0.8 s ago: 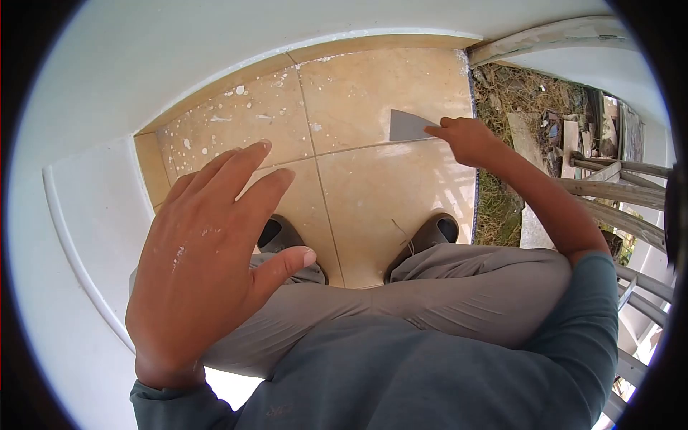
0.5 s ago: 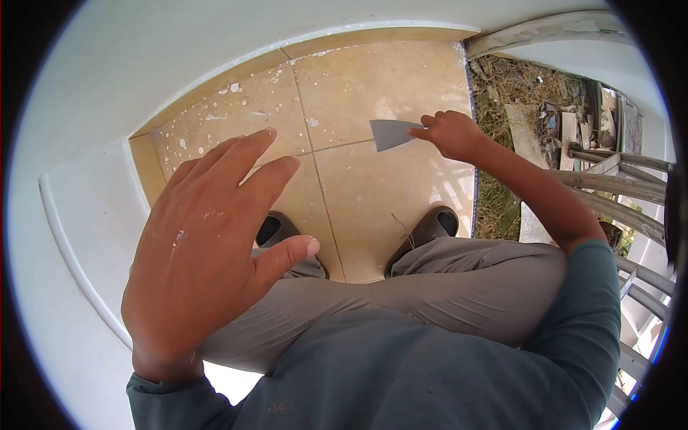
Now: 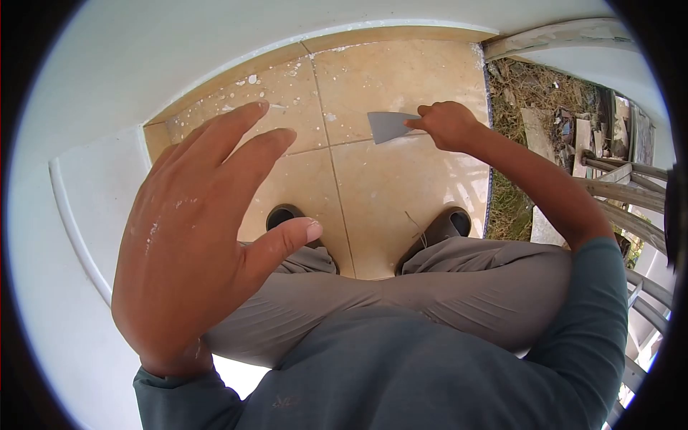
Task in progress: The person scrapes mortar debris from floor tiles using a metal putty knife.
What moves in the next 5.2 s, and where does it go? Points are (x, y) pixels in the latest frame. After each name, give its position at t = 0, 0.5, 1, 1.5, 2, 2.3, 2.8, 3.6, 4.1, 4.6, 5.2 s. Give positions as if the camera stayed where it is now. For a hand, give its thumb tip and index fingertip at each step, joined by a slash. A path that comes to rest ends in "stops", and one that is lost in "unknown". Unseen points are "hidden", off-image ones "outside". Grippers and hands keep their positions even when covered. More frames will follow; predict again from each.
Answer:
metal putty knife: (393, 126) (374, 123) (359, 128) (366, 136) (342, 129) (343, 132) (332, 150) (322, 142) (368, 127) (337, 127) (341, 121)
left hand: (309, 233)/(269, 141) (314, 253)/(279, 163) (314, 261)/(280, 171) (355, 316)/(356, 237) (344, 330)/(358, 266) (335, 330)/(343, 263) (347, 340)/(356, 272) (367, 330)/(376, 266) (381, 351)/(404, 294) (362, 317)/(375, 247) unknown
right hand: (430, 128)/(412, 126) (407, 125)/(393, 120) (395, 137)/(385, 132) (389, 160)/(382, 142) (352, 158)/(351, 135) (347, 160)/(350, 140) (337, 180)/(344, 163) (321, 173)/(330, 153) (379, 147)/(378, 126) (340, 159)/(343, 135) (341, 151)/(348, 133)

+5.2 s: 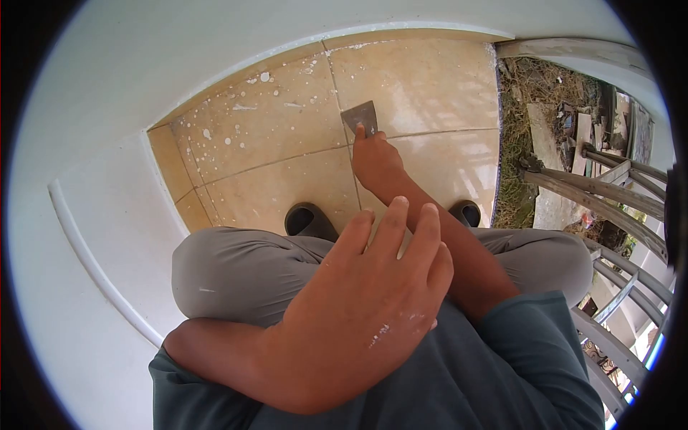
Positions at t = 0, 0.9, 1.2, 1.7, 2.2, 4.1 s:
metal putty knife: (362, 121) (351, 77) (351, 75) (351, 76) (348, 69) (346, 79)
right hand: (364, 153)/(368, 133) (348, 113)/(354, 100) (345, 106)/(348, 102) (345, 103)/(350, 92) (343, 100)/(347, 95) (363, 103)/(356, 89)

